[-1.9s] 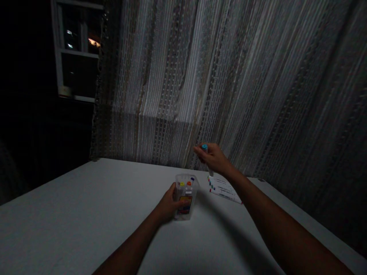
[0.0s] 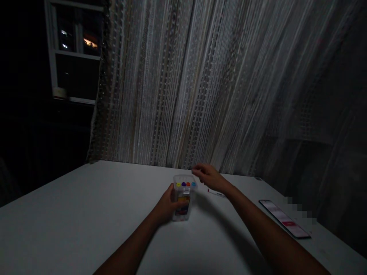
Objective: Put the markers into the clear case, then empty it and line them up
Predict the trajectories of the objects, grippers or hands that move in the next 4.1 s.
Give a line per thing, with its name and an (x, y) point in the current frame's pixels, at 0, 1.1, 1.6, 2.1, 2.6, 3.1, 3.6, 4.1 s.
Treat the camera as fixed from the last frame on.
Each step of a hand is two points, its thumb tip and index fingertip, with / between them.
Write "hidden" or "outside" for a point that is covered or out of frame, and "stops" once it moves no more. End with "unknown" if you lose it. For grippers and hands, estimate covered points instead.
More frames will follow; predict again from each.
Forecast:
white marker with red caps: hidden (232, 211) (208, 160) (179, 190) (178, 193) stops
white marker with dark blue caps: hidden (228, 194) (228, 194) (228, 194) (228, 195) (228, 196) (218, 196) (190, 172)
right hand: (192, 170)/(192, 174) (214, 199)/(211, 198) (213, 152)/(215, 150) (178, 178)/(177, 184) (211, 163)/(207, 166) (220, 196)/(216, 190) (212, 192)/(211, 195) (189, 163)/(188, 161)

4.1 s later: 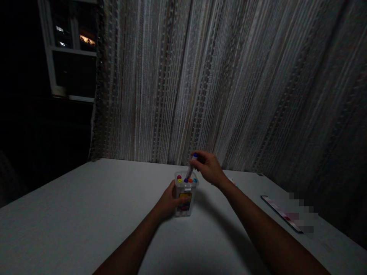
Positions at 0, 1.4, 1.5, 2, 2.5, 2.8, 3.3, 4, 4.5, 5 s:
white marker with dark blue caps: (191, 168) (183, 190) stops
white marker with green caps: hidden (228, 189) (227, 190) (218, 193) (202, 159) (190, 169) (189, 181) (187, 189) (186, 192) (186, 192)
right hand: (190, 160)/(189, 158) (221, 191)/(217, 184) (221, 192)/(217, 187) (217, 191)/(215, 191) (200, 153)/(203, 153) (188, 163)/(189, 167) (189, 173)/(189, 175) (190, 175)/(186, 181) (209, 168)/(202, 167) (221, 187)/(216, 181)

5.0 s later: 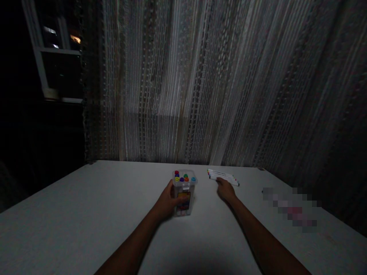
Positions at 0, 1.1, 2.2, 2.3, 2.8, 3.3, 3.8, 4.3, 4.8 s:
white marker with black caps: (224, 181) (214, 178) (188, 186) (189, 188) stops
white marker with turquoise caps: hidden hidden hidden hidden hidden (225, 179) (225, 179) (212, 172) (186, 162)
right hand: (222, 184)/(217, 178) (214, 169)/(214, 171) (190, 174)/(185, 178) (189, 174)/(185, 180) (216, 164)/(210, 164) (219, 183)/(216, 178) (222, 182)/(220, 180) (211, 166)/(209, 162) (183, 162)/(184, 161)

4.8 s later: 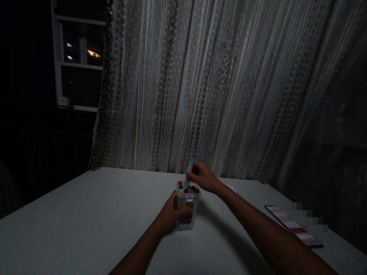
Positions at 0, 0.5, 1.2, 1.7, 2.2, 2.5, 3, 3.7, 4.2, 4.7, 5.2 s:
white marker with turquoise caps: (189, 173) (184, 191) (184, 201) stops
white marker with pink caps: hidden (226, 188) (226, 188) (221, 187) (222, 192) (218, 183) (192, 174) (188, 192) (189, 199) stops
white marker with yellow caps: hidden hidden hidden (221, 184) (221, 184) (221, 184) (221, 184) (221, 184) (219, 183) (218, 183) (219, 198)
white marker with bright green caps: hidden hidden hidden hidden hidden hidden hidden (226, 183) (221, 182) (218, 182) (220, 197)
right hand: (187, 173)/(188, 173) (182, 183)/(182, 186) (215, 178)/(210, 176) (223, 192)/(220, 192) (220, 195)/(220, 198) (213, 179)/(214, 180) (190, 168)/(193, 172) (186, 183)/(185, 187) (213, 176)/(210, 172) (222, 189)/(218, 183) (224, 202)/(223, 201)

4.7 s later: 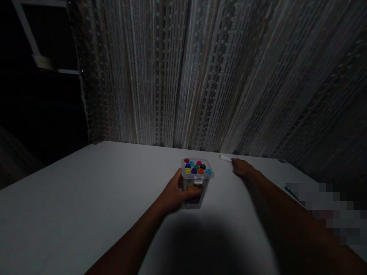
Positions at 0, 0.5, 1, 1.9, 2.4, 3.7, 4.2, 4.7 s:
clear plastic marker case: (195, 186) (194, 185) (195, 186) (196, 188) (196, 188) (194, 186) (190, 179) (190, 186)
white marker with yellow caps: (231, 160) (232, 176) (232, 182) (213, 151) (204, 169) (201, 178) hidden hidden
white marker with bright green caps: (231, 158) (233, 174) (231, 175) (248, 184) (248, 184) (272, 232) (223, 166) (224, 206)
left hand: (200, 191)/(194, 173) (200, 191)/(194, 173) (201, 191)/(194, 173) (202, 191)/(196, 171) (203, 193)/(197, 171) (199, 204)/(196, 178) (192, 187)/(187, 165) (190, 191)/(187, 173)
right hand: (236, 166)/(231, 159) (237, 180)/(236, 179) (233, 183)/(229, 182) (210, 144)/(212, 146) (204, 161)/(201, 160) (266, 226)/(261, 223) (204, 155)/(206, 167) (207, 166)/(199, 176)

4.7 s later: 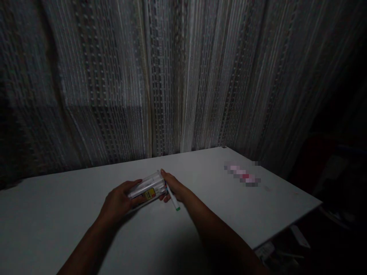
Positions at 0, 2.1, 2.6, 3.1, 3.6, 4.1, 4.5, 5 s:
clear plastic marker case: (147, 192) hidden (138, 191) (135, 190) (128, 189) (133, 193) (132, 195) (120, 195)
white marker with red caps: hidden (210, 168) (224, 175) (192, 174) (168, 180) hidden hidden hidden
bunch of white markers: (150, 189) hidden (159, 187) (155, 187) (146, 188) (143, 192) (149, 192) (155, 191)
right hand: (160, 169)/(156, 180) (224, 184)/(228, 183) (230, 180)/(231, 181) (198, 181)/(197, 176) (164, 180)/(168, 171) (153, 202)/(150, 184) (156, 201)/(152, 187) (167, 196)/(162, 187)

